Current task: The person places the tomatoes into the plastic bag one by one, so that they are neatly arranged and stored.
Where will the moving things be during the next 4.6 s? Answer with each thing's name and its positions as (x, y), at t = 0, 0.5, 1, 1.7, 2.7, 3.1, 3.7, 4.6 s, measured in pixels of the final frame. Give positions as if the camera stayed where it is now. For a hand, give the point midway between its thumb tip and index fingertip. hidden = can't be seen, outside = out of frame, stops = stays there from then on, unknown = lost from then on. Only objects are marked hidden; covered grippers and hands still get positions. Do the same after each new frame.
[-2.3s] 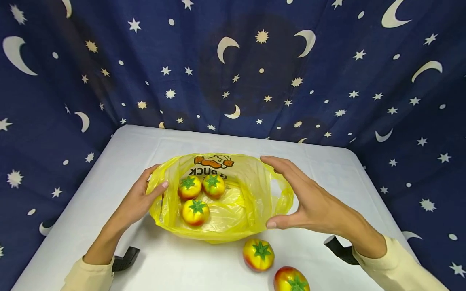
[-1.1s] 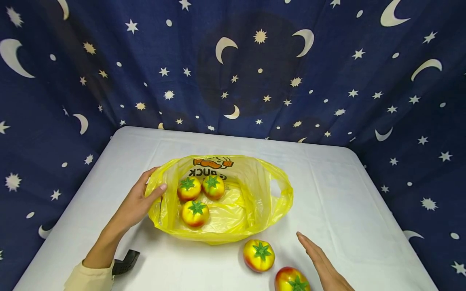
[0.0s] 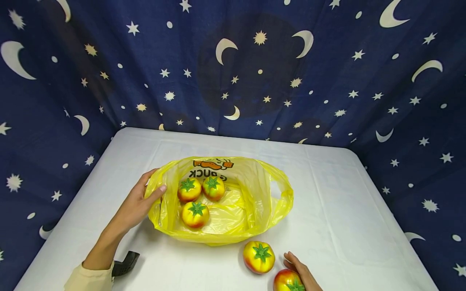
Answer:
yellow-red tomato: (290, 284) (289, 284) (298, 280) (292, 252) (229, 182) (206, 186) (204, 197) (214, 208)
right hand: (290, 274) (287, 278) (294, 277) (288, 253) (225, 185) (203, 188) (204, 199) (216, 211)

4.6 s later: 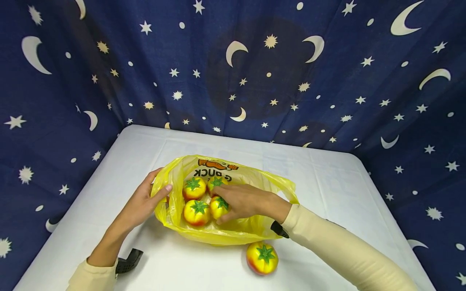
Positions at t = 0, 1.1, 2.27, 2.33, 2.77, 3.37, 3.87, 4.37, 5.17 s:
yellow-red tomato: (220, 208) (217, 216) (225, 220) stops
yellow-red tomato: (262, 258) (262, 258) (262, 258) (262, 258) (262, 258) (262, 258) (262, 261) (261, 261) (263, 271)
right hand: (221, 211) (220, 217) (324, 207) (330, 214) (297, 258) (277, 266) (267, 263) (264, 259) (264, 268)

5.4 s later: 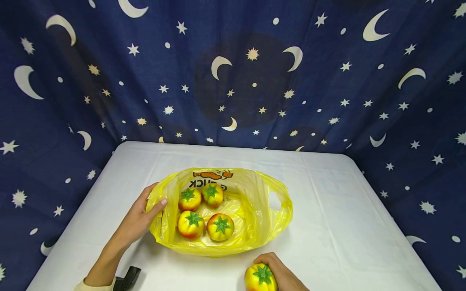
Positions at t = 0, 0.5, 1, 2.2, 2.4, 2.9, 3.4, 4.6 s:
yellow-red tomato: (261, 280) (253, 283) (244, 272) (233, 195) (230, 193) (228, 193) (230, 200) hidden
right hand: (260, 279) (252, 283) (243, 276) (233, 195) (230, 193) (230, 195) (233, 203) unknown

